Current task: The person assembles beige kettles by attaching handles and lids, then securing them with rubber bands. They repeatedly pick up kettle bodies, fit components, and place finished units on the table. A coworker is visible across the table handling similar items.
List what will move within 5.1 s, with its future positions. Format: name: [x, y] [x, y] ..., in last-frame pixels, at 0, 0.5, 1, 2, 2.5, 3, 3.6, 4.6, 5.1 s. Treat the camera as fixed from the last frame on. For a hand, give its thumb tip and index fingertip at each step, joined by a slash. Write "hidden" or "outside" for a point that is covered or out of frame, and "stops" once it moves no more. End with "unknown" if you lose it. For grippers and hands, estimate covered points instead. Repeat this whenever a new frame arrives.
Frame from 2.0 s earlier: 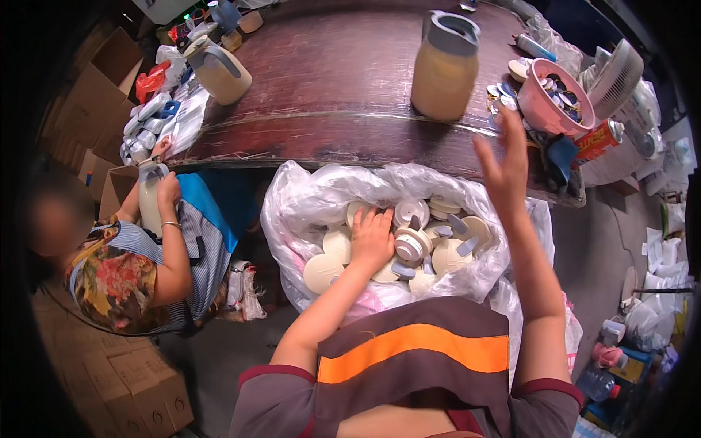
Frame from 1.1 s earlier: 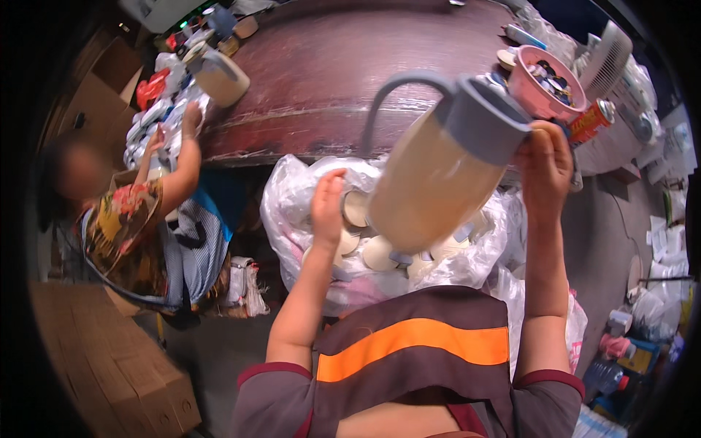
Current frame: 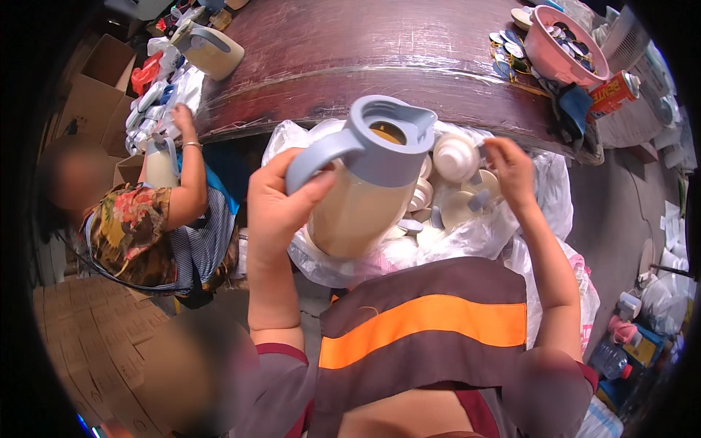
beige kettle with gray handle: [367, 184] [381, 207] [353, 234] [370, 185] [376, 180] [359, 171] [364, 255] [413, 183] [395, 210]
cream kettle lid with gray lever: [456, 157] [434, 144] [431, 231] [447, 169] [444, 178] [454, 144] [431, 269] [407, 94] [388, 124]
round blue and white hang tag: hidden hidden hidden hidden hidden hidden [524, 87] [483, 77] [478, 104]
left hand: [327, 177]/[325, 168] [374, 197]/[369, 181] [334, 205]/[356, 186] [373, 180]/[382, 164] [354, 167]/[358, 150] [391, 200]/[393, 179] [354, 221]/[369, 206] [377, 135]/[380, 132] [374, 167]/[376, 159]
right hand: [489, 148]/[485, 142] [477, 182]/[478, 159] [416, 272]/[400, 228] [423, 180]/[438, 127] [413, 209]/[433, 140] [428, 157]/[446, 109] [440, 358]/[403, 319] [477, 113]/[492, 89] [490, 125]/[487, 109]

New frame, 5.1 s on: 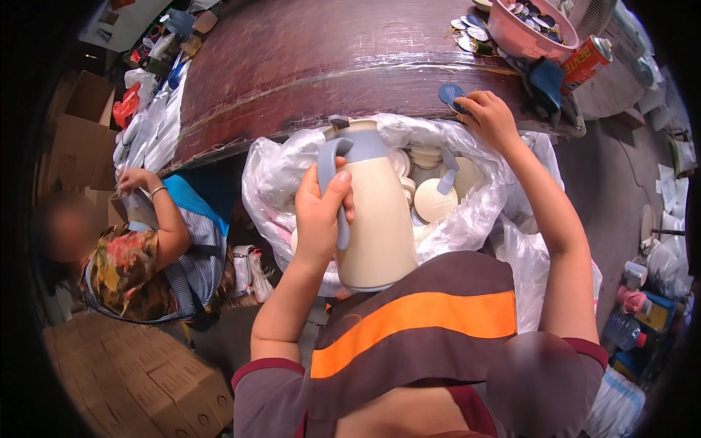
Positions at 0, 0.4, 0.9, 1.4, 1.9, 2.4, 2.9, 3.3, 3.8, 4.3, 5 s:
beige kettle with gray handle: [370, 210] [369, 207] [364, 205] [367, 212] [365, 208] [358, 215] [352, 214] [340, 222] [222, 122] [190, 93] [190, 93]
cream kettle lid with gray lever: [354, 126] [353, 125] [344, 127] [340, 132] [346, 129] [343, 129] [339, 130] [327, 131] [189, 73] [155, 75] [155, 75]
round blue and white hang tag: [450, 94] [487, 76] [513, 88] [349, 178] [299, 169] [297, 157] [384, 98] [385, 181] [217, 126] [156, 108] [156, 108]
left hand: [344, 170]/[346, 162] [341, 156]/[348, 154] [309, 155]/[338, 154] [338, 156]/[347, 154] [308, 158]/[312, 154] [306, 151]/[302, 140] [333, 163]/[339, 153] [313, 190]/[314, 190] [229, 135]/[230, 129] [206, 139]/[195, 140] [384, 198]/[384, 188]
right hand: [466, 114]/[461, 98] [495, 70]/[501, 55] [513, 81]/[513, 84] [354, 152]/[363, 156] [382, 129]/[375, 136] [354, 132]/[336, 112] [401, 99]/[393, 82] [410, 171]/[396, 165] [411, 191]/[405, 189] [424, 203]/[422, 199] [423, 195]/[421, 195]

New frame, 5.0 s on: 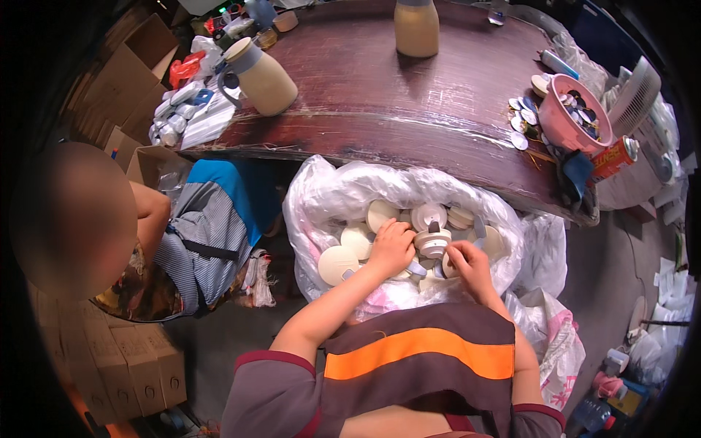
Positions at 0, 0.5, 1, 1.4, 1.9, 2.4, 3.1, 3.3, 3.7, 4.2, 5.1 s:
beige kettle with gray handle: [416, 27] [442, 71] [430, 192] [408, 245] [417, 251] [395, 268] [409, 269] [399, 226] [415, 237] [399, 304] [419, 225]
cream kettle lid with gray lever: [432, 242] [432, 242] [440, 232] [451, 220] [471, 196] [435, 301] [477, 253] [479, 204] [471, 214] [463, 332] [424, 156]
round blue and white hang tag: hidden hidden hidden [521, 143] [521, 143] [521, 143] [521, 143] [521, 143] [521, 143] [521, 143] [500, 155]
left hand: [412, 244]/[413, 235] [414, 245]/[416, 238] [354, 165]/[374, 164] [376, 185]/[375, 185] [406, 222]/[405, 210] [410, 217]/[409, 208] [399, 247]/[397, 223] [436, 255]/[429, 231] [410, 241]/[404, 221] [370, 285]/[372, 257] [402, 180]/[404, 176]
right hand: [450, 250]/[447, 250] [449, 56]/[453, 34] [510, 142]/[507, 131] [430, 251]/[436, 222] [472, 234]/[484, 181] [432, 326]/[405, 303] [455, 296]/[450, 230] [449, 217]/[463, 166] [450, 244]/[471, 194] [450, 396]/[419, 356] [496, 174]/[509, 156]

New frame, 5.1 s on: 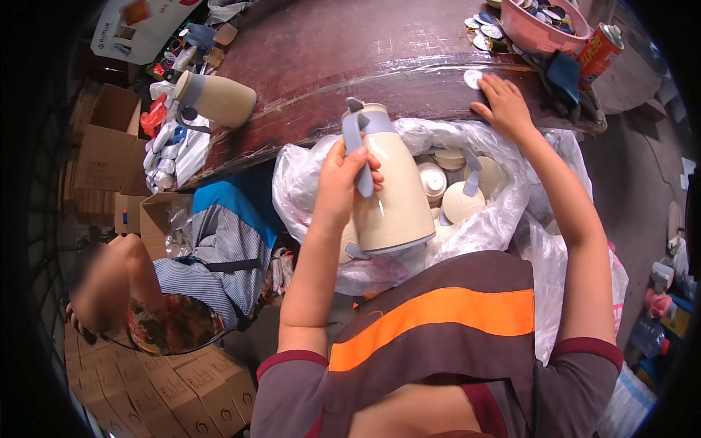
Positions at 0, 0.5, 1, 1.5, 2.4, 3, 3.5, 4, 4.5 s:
beige kettle with gray handle: [386, 184] [386, 183] [380, 188] [380, 188] [380, 188] [380, 188] [377, 197] [362, 201] [358, 203]
cream kettle lid with gray lever: [368, 111] [366, 109] [356, 115] [356, 115] [356, 115] [356, 115] [342, 118] [369, 115] [359, 110]
round blue and white hang tag: [473, 79] [446, 100] [335, 135] [316, 124] [348, 145] [308, 135] [345, 135] [425, 139] [437, 157]
left hand: [360, 143]/[366, 136] [350, 137]/[360, 136] [329, 134]/[330, 130] [314, 125]/[312, 118] [348, 148]/[350, 145] [311, 134]/[303, 124] [348, 150]/[353, 138] [347, 179]/[347, 169] [354, 204]/[349, 199]
right hand: [477, 101]/[484, 77] [455, 100]/[452, 100] [403, 123]/[399, 132] [373, 91]/[354, 82] [376, 139]/[374, 135] [382, 122]/[362, 112] [356, 130]/[348, 111] [448, 132]/[437, 126] [447, 159]/[437, 148]

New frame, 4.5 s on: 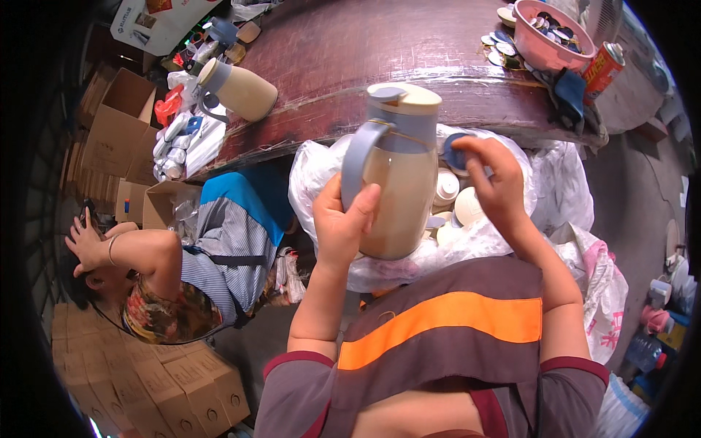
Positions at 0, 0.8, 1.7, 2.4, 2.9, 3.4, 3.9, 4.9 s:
beige kettle with gray handle: [394, 181] [400, 220] [300, 96] [279, 91] [266, 85] stops
cream kettle lid with gray lever: [404, 96] [421, 142] [261, 65] [242, 65] [230, 60] stops
round blue and white hang tag: [459, 151] [381, 164] hidden hidden hidden hidden hidden hidden
left hand: [381, 190]/[376, 187] [393, 216]/[389, 214] [294, 123]/[292, 126] [331, 119]/[314, 104] unknown
right hand: [466, 157]/[457, 146] [417, 177]/[414, 141] [435, 208]/[433, 190] [433, 231]/[431, 216] [431, 228]/[430, 214] [429, 227]/[429, 216] [430, 226]/[429, 212] [430, 221]/[428, 212]

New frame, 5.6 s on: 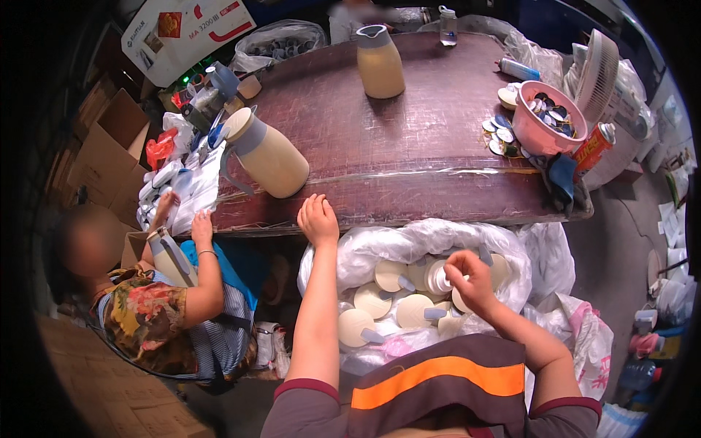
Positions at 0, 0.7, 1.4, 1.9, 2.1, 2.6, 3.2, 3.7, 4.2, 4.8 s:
beige kettle with gray handle: [379, 64] [379, 64] [386, 72] [420, 140] [438, 247] [401, 275] [402, 286] [407, 291] [411, 302] [405, 325]
cream kettle lid with gray lever: [466, 298] [466, 298] [466, 298] [466, 298] [466, 298] [466, 298] [466, 298] [450, 283] [488, 262] [471, 328]
left hand: [326, 201]/[322, 196] [331, 210]/[328, 202] [333, 216]/[329, 206] [333, 209]/[329, 200] [333, 202]/[338, 195] [344, 245]/[346, 246] [375, 276]/[369, 268] [386, 280]/[381, 268] [395, 304]/[390, 289] [391, 300]/[401, 284]
right hand: [446, 270]/[448, 267] [399, 142]/[396, 125] [382, 54]/[390, 40] [484, 96]/[475, 110] [506, 179]/[496, 194] [475, 270]/[473, 245] [470, 262]/[472, 247] [439, 286]/[450, 259] [486, 276]/[482, 240] [453, 350]/[447, 316]

